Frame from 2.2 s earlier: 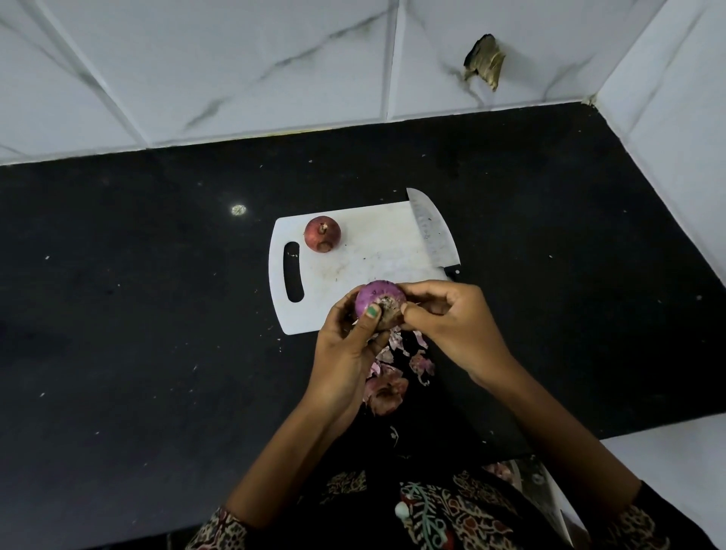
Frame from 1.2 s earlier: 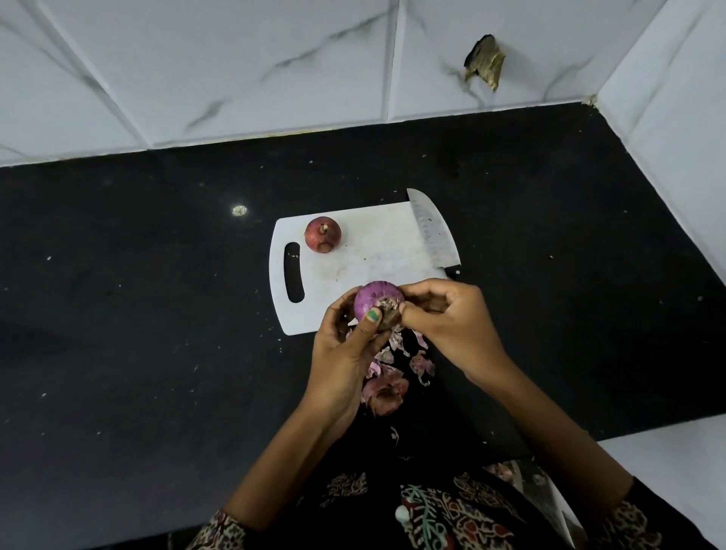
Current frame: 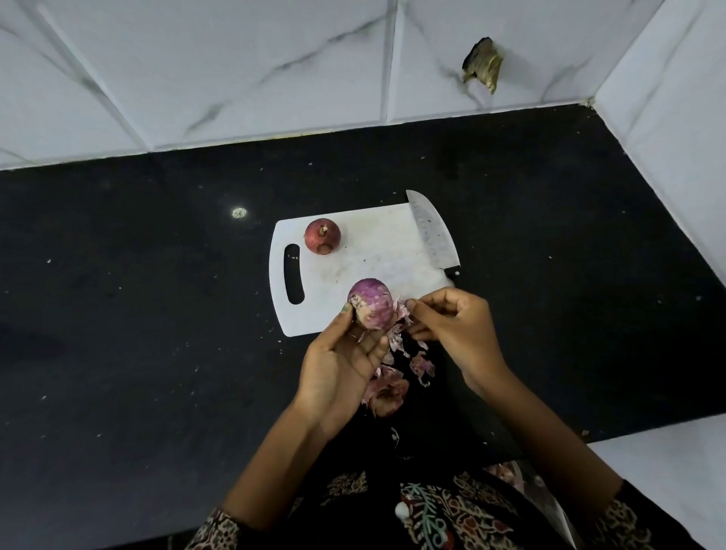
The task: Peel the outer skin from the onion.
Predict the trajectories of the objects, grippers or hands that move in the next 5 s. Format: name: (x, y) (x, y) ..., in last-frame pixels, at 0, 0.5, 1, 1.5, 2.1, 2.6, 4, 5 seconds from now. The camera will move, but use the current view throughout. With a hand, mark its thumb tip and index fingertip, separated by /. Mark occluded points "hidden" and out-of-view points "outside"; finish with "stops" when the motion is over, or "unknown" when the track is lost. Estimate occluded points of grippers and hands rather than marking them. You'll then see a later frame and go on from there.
purple partly peeled onion: (371, 303) (368, 315) (368, 321) (364, 321) (358, 315) (362, 316) (383, 303) (368, 307)
left hand: (356, 308)/(377, 300) (352, 313)/(377, 302) (351, 317)/(377, 298) (348, 321)/(373, 304) (345, 321)/(371, 307) (350, 319)/(378, 306) (382, 311)/(387, 300) (356, 303)/(373, 306)
right hand: (407, 301)/(413, 310) (390, 301)/(390, 301) (391, 319)/(384, 310) (375, 324)/(380, 313) (368, 318)/(376, 309) (383, 310)/(382, 313) (394, 301)/(398, 282) (394, 301)/(396, 294)

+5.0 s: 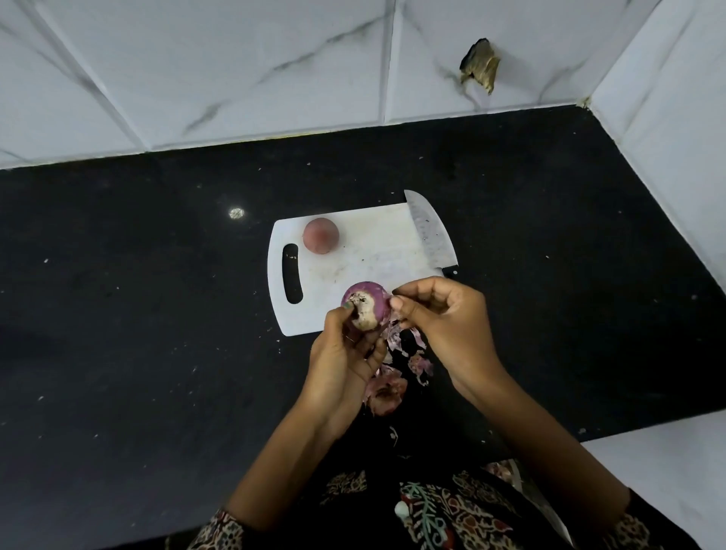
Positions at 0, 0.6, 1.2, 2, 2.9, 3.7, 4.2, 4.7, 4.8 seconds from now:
purple partly peeled onion: (366, 306) (343, 307) (351, 310) (357, 314) (363, 320) (363, 326) (370, 323) (363, 324) (361, 325)
left hand: (355, 302)/(372, 305) (338, 308)/(376, 297) (351, 315)/(406, 307) (359, 319)/(417, 316) (359, 321)/(420, 319) (354, 317)/(398, 340) (349, 297)/(394, 332) (358, 304)/(401, 325) (362, 307)/(406, 331)
right hand: (392, 299)/(395, 293) (410, 304)/(405, 308) (359, 331)/(366, 299) (372, 323)/(378, 308) (379, 317)/(385, 313) (369, 304)/(372, 312) (375, 322)/(368, 294) (371, 321)/(368, 295) (377, 319)/(368, 294)

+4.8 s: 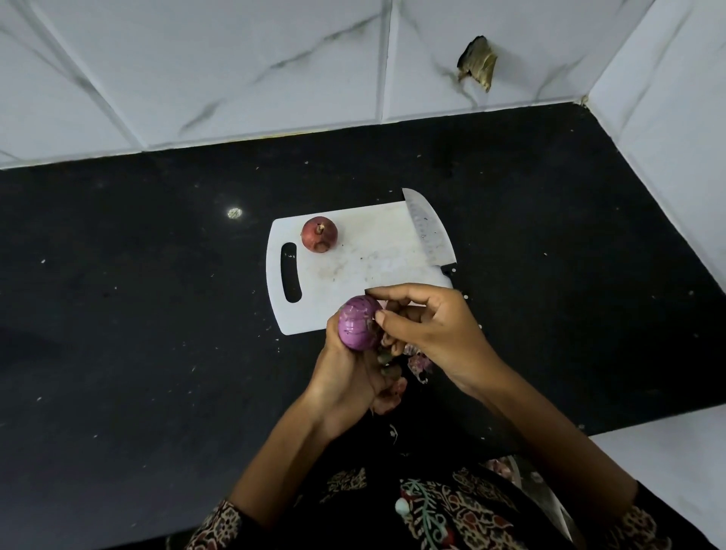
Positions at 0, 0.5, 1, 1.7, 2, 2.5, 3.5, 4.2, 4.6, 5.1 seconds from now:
left hand: (361, 305)/(405, 329) (360, 305)/(397, 308) (362, 304)/(403, 320) (375, 312)/(403, 338) (376, 313)/(407, 340) (380, 312)/(403, 343) (375, 313)/(411, 327) (375, 315)/(400, 338) (377, 316)/(398, 345) (376, 321)/(403, 341)
right hand: (376, 316)/(367, 291) (361, 332)/(350, 291) (379, 307)/(385, 290) (386, 307)/(381, 301) (375, 319)/(380, 306) (385, 321)/(377, 308) (373, 318)/(368, 300) (384, 321)/(372, 296) (385, 314)/(375, 303) (420, 287)/(408, 301)

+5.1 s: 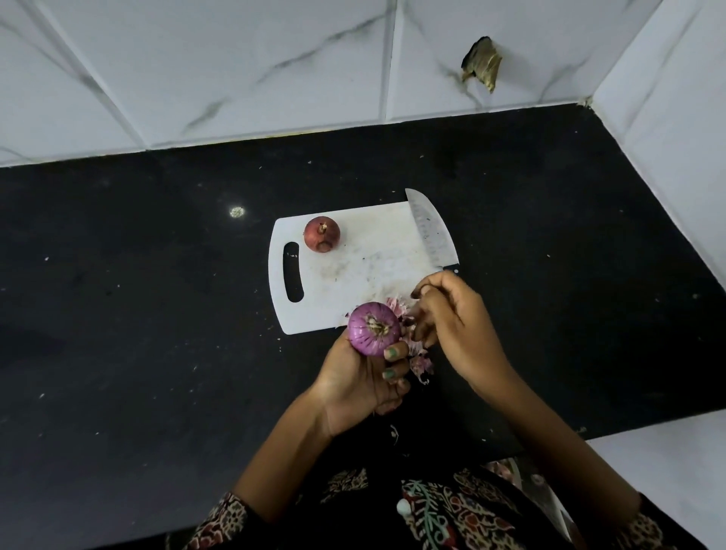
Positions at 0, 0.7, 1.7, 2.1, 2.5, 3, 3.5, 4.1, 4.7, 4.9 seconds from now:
purple partly peeled onion: (373, 328) (371, 329) (367, 327) (362, 325) (381, 323) (389, 308) (391, 307) (386, 308) (382, 302) (380, 302)
left hand: (378, 321)/(404, 342) (378, 318)/(390, 351) (368, 312)/(394, 338) (360, 315)/(384, 342) (367, 297)/(388, 312) (374, 308)/(392, 300) (388, 306)/(398, 288) (380, 302)/(392, 286) (375, 300)/(382, 277) (369, 298)/(382, 284)
right hand: (422, 288)/(410, 302) (393, 336)/(370, 324) (392, 348)/(393, 313) (394, 342)/(397, 333) (427, 301)/(412, 314) (408, 304)/(401, 283) (399, 304)/(398, 288) (398, 300)/(397, 286) (392, 294)/(393, 275) (397, 302)/(390, 277)

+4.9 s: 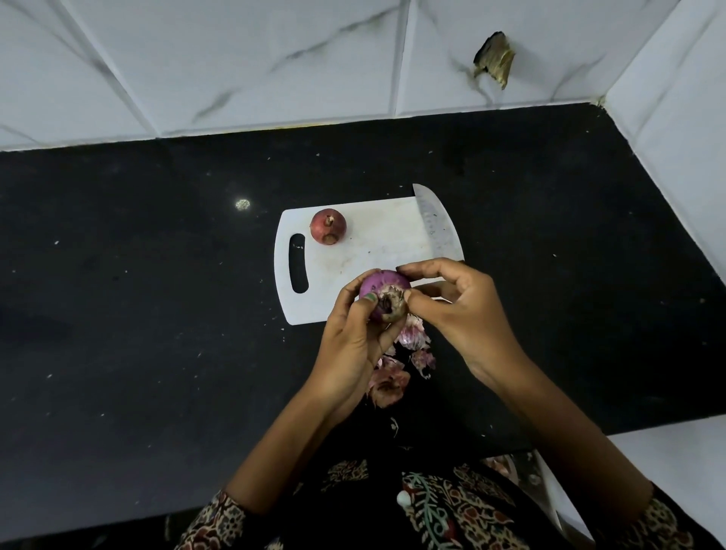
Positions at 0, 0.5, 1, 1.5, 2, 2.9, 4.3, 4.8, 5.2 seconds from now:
left hand: (374, 290)/(388, 277) (374, 291)/(387, 274) (369, 289)/(382, 274) (364, 289)/(377, 278) (370, 288)/(384, 282) (390, 293)/(410, 301) (379, 293)/(393, 292) (380, 294)/(389, 293) (358, 295)/(391, 301)
right hand: (402, 295)/(396, 269) (398, 295)/(391, 266) (394, 302)/(388, 266) (401, 307)/(389, 276) (403, 288)/(399, 289) (410, 298)/(408, 288) (400, 300)/(416, 272) (429, 275)/(437, 263) (430, 304)/(428, 307)

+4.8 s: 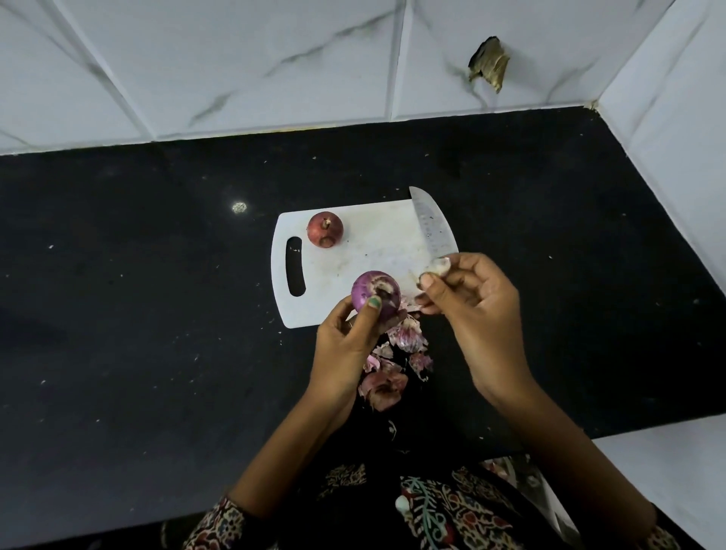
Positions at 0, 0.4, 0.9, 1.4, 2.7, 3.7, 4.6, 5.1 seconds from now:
purple partly peeled onion: (375, 296) (369, 298) (380, 301) (378, 311) (378, 315) (372, 313) stops
left hand: (376, 296)/(386, 296) (354, 298)/(388, 304) (372, 301)/(385, 268) (372, 305)/(390, 290) (376, 308)/(394, 305) (366, 298)/(387, 297) stops
right hand: (425, 278)/(433, 266) (427, 306)/(425, 309) (399, 296)/(401, 286) (389, 319)/(397, 301) (391, 328)/(402, 325) (385, 314)/(386, 313) (410, 295)/(403, 284) (386, 317)/(384, 310)

